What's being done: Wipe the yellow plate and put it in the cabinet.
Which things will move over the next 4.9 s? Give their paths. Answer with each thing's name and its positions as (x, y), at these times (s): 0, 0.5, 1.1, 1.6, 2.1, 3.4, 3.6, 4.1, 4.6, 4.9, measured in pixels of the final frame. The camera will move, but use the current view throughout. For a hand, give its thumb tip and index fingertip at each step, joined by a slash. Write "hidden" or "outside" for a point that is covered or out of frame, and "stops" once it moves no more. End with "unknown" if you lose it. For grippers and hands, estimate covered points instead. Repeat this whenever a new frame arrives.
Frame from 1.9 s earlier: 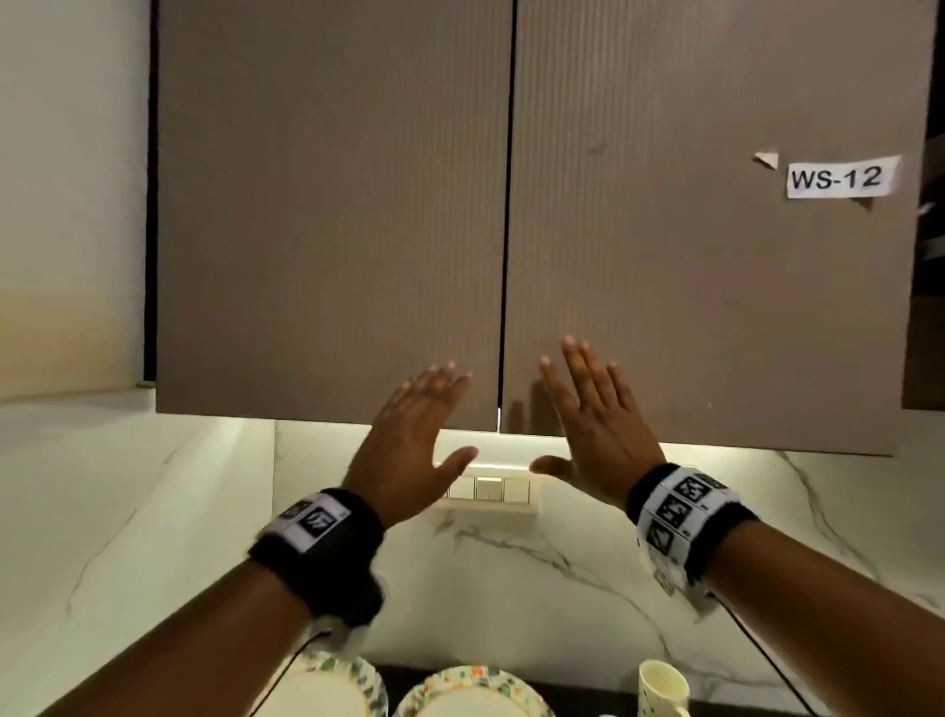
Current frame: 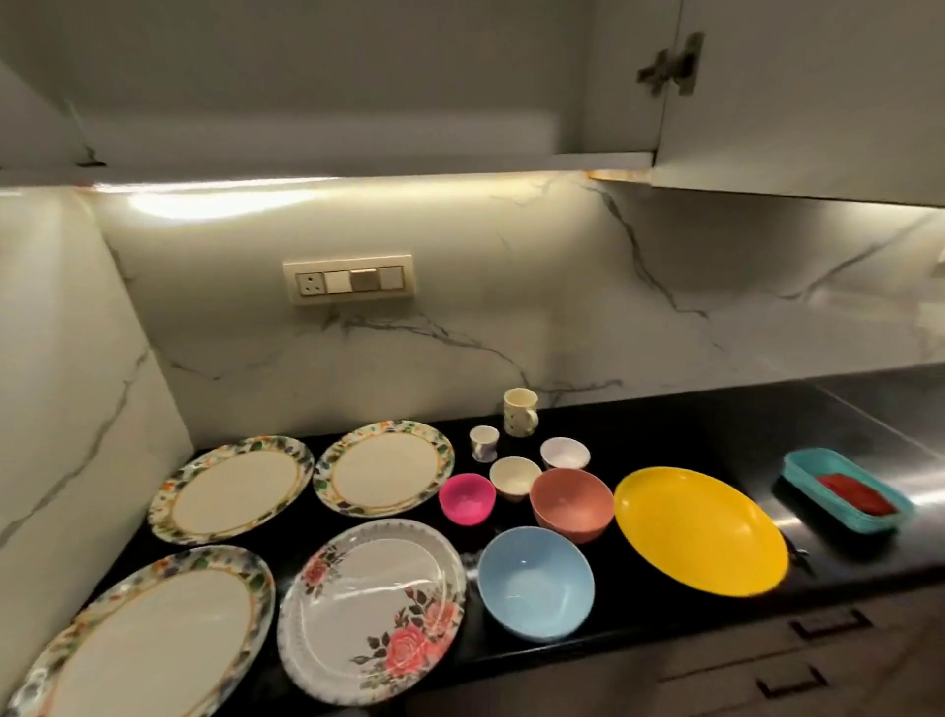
yellow plate: (700, 531) (700, 531) (700, 531) (701, 523) (704, 510) (550, 498) (526, 513) (504, 494) (527, 484) (537, 492)
red cloth: (855, 494) (855, 494) (827, 477) (821, 478) (782, 448) (490, 506) (491, 564) (549, 403) (535, 439) (559, 489)

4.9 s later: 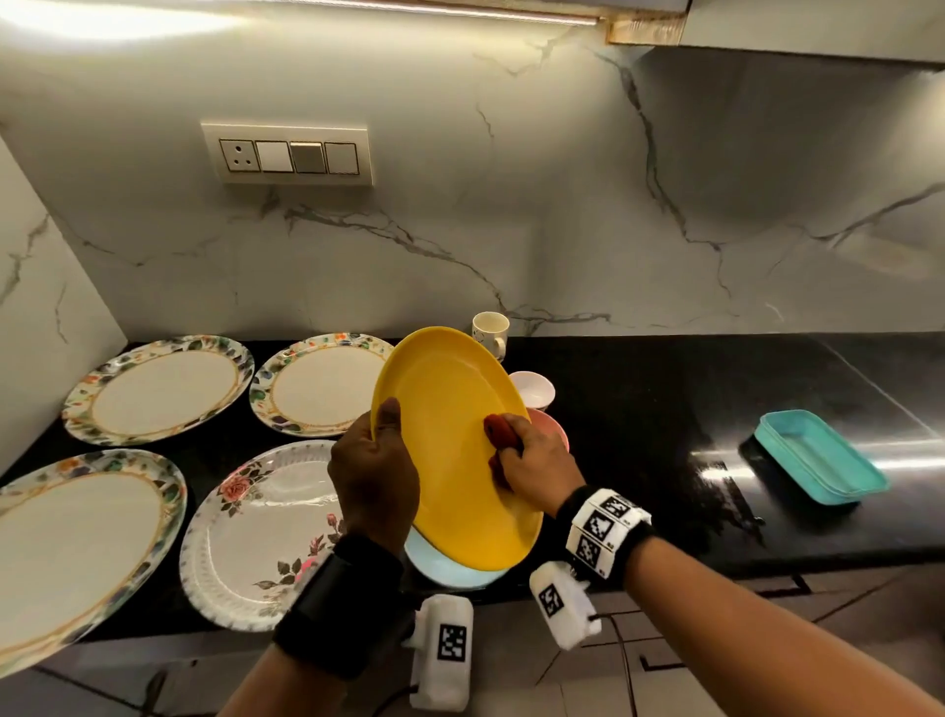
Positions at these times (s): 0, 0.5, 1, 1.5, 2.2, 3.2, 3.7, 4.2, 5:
yellow plate: (456, 448) (454, 417) (464, 384) (483, 364) (452, 446) (388, 449) (409, 398) (506, 353) (504, 392)
red cloth: (502, 438) (457, 484) (468, 452) (610, 368) (486, 345) (516, 457) (453, 299) (521, 443) (631, 440)
left hand: (387, 396)/(404, 441) (379, 368)/(401, 398) (356, 343)/(393, 377) (361, 391)/(395, 414) (378, 364)/(398, 418) (269, 368)/(297, 405) (296, 307)/(323, 352) (455, 335)/(465, 395) (447, 384)/(456, 427)
right hand: (496, 447)/(492, 410) (461, 501)/(440, 459) (482, 499)/(451, 438) (563, 389)/(572, 344) (494, 352)/(475, 348) (544, 491)/(524, 491) (464, 332)/(435, 279) (528, 453)/(498, 443) (661, 456)/(637, 448)

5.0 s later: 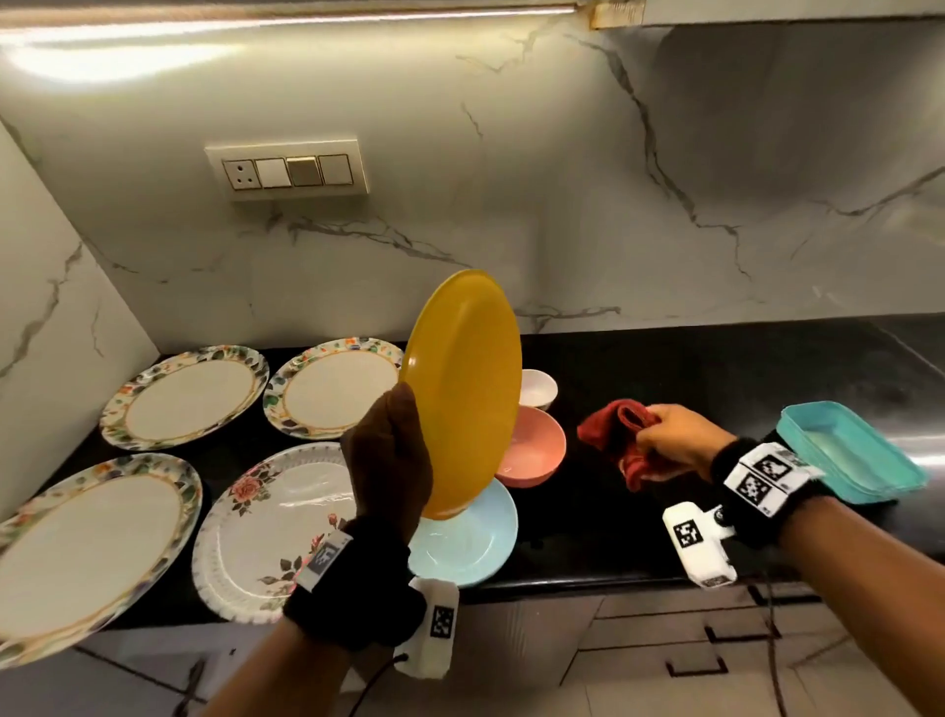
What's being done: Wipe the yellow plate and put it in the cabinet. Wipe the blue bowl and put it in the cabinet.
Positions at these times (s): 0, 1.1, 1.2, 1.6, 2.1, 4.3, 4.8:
yellow plate: (459, 392) outside outside outside outside hidden hidden
red cloth: (620, 438) hidden hidden hidden hidden (488, 455) (597, 473)
left hand: (400, 386)/(415, 428) outside outside outside outside (363, 287)/(371, 297) (424, 494)/(418, 487)
right hand: (651, 454)/(627, 445) outside outside outside outside (503, 279)/(512, 269) (584, 494)/(601, 465)

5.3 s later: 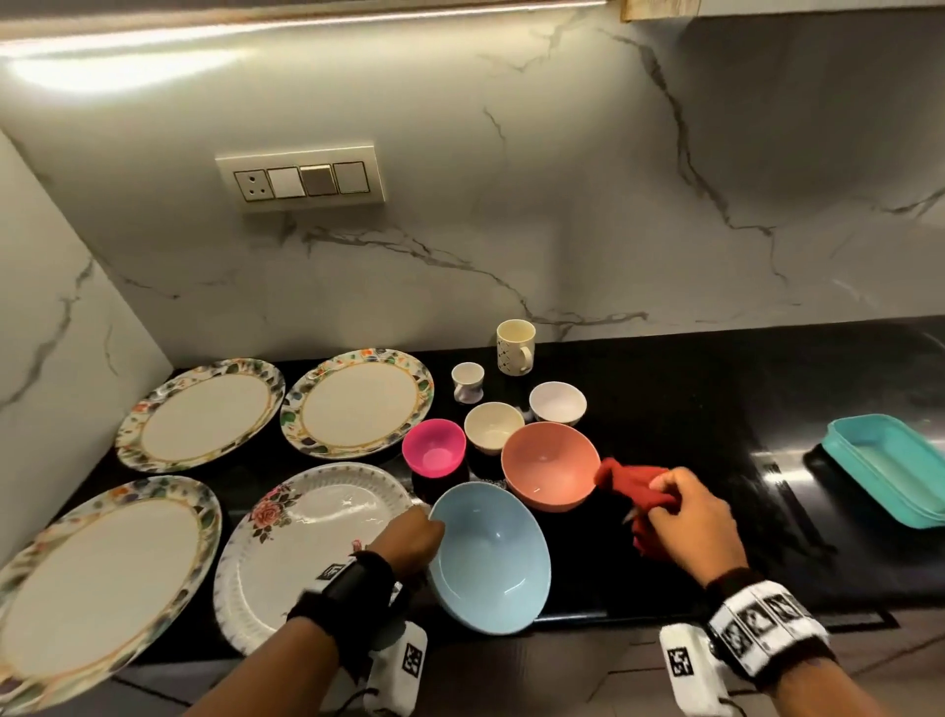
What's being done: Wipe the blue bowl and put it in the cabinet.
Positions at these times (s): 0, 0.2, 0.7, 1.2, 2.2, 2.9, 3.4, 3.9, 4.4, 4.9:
red cloth: (638, 497) (541, 495) (422, 509) (402, 524) (348, 495) (416, 423) (453, 415) (345, 390) (365, 509) (343, 408)
blue bowl: (489, 557) (491, 550) (464, 524) (380, 508) (391, 458) (413, 418) (388, 452) (379, 479) (397, 480) (391, 477)
left hand: (436, 526)/(438, 536) (447, 507)/(455, 525) (423, 452)/(446, 455) (352, 430)/(389, 429) (360, 395)/(388, 398) (374, 422)/(416, 440) (353, 421)/(382, 425) (363, 419)/(393, 424) (343, 453)/(381, 460) (333, 437)/(368, 435)
right hand: (658, 516)/(653, 495) (572, 517)/(540, 453) (453, 521)/(413, 478) (456, 546)/(439, 553) (383, 546)/(359, 477) (442, 428)/(450, 396) (507, 420)/(488, 393) (406, 424)/(376, 390) (425, 552)/(396, 554) (431, 426)/(374, 401)

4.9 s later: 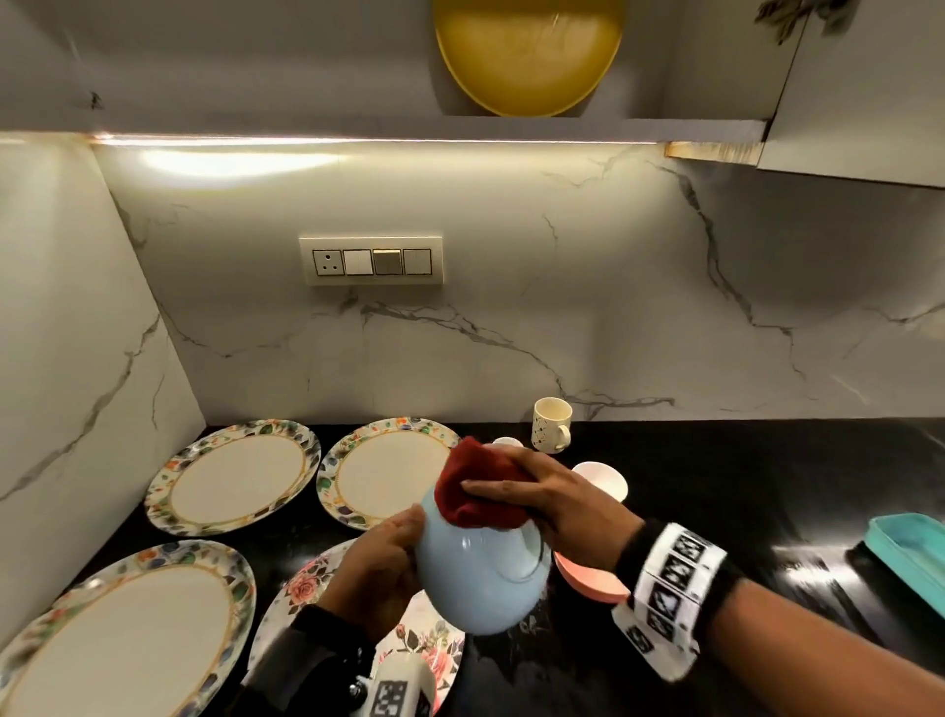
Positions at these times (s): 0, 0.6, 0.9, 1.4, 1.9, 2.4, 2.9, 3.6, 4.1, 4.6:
red cloth: (478, 485) (538, 500) (524, 580) (529, 600) (533, 623) stops
blue bowl: (483, 556) (494, 522) (515, 521) (502, 541) (464, 529) (317, 204) (88, 13) (111, 84) (131, 92) (131, 92)
left hand: (415, 510)/(448, 510) (459, 512)/(482, 514) (491, 543)/(508, 552) (472, 573)/(496, 579) (451, 563)/(461, 558) (153, 186)/(125, 129) outside outside unknown
right hand: (517, 504)/(470, 476) (541, 554)/(518, 500) (541, 564)/(512, 573) (550, 605)/(515, 605) (545, 520)/(532, 491) (376, 224)/(356, 204) outside (112, 73)/(116, 61) unknown

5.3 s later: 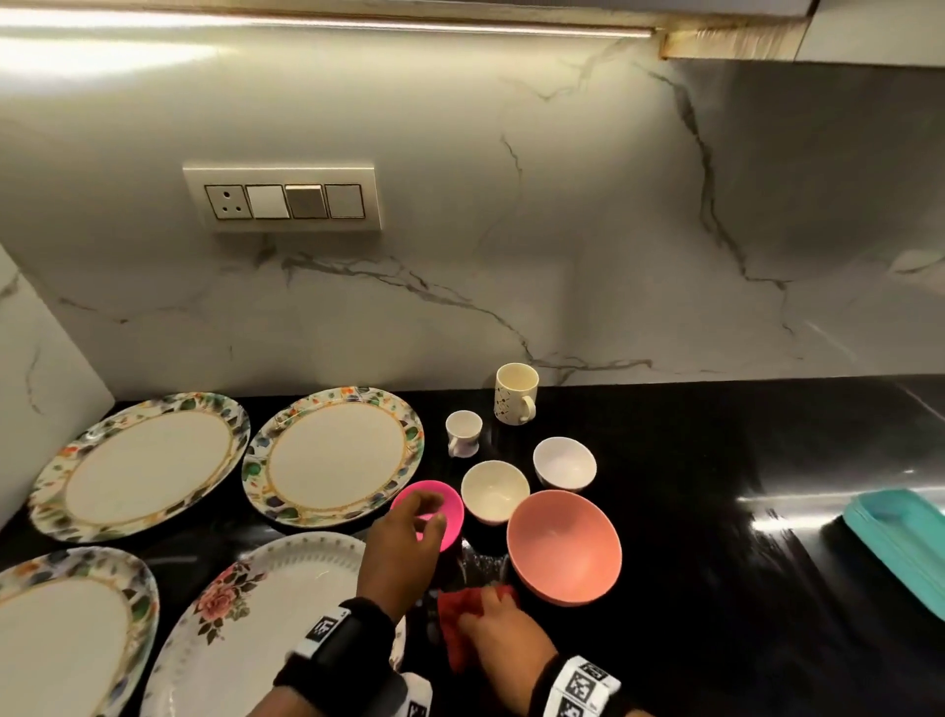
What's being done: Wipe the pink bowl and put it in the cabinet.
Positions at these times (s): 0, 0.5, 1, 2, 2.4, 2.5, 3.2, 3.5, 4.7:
red cloth: (464, 618) (648, 548) (572, 518) (431, 494) (426, 544) (410, 566) (464, 476) (507, 492) (401, 509)
large salmon-pink bowl: (564, 547) (561, 550) (573, 527) (456, 514) (435, 507) (431, 497) (422, 451) (443, 460) (403, 495)
left hand: (439, 516)/(443, 499) (542, 536)/(522, 557) (548, 490)/(540, 488) (390, 430)/(446, 453) (360, 433)/(414, 433) (354, 430)/(404, 438) (344, 404)/(392, 444) (356, 443)/(404, 466) (355, 465)/(388, 480)
right hand: (472, 637)/(465, 620) (642, 556)/(634, 515) (584, 521)/(578, 478) (471, 565)/(429, 531) (434, 560)/(393, 534) (417, 572)/(375, 540) (417, 512)/(431, 430) (480, 492)/(472, 446) (438, 554)/(398, 553)

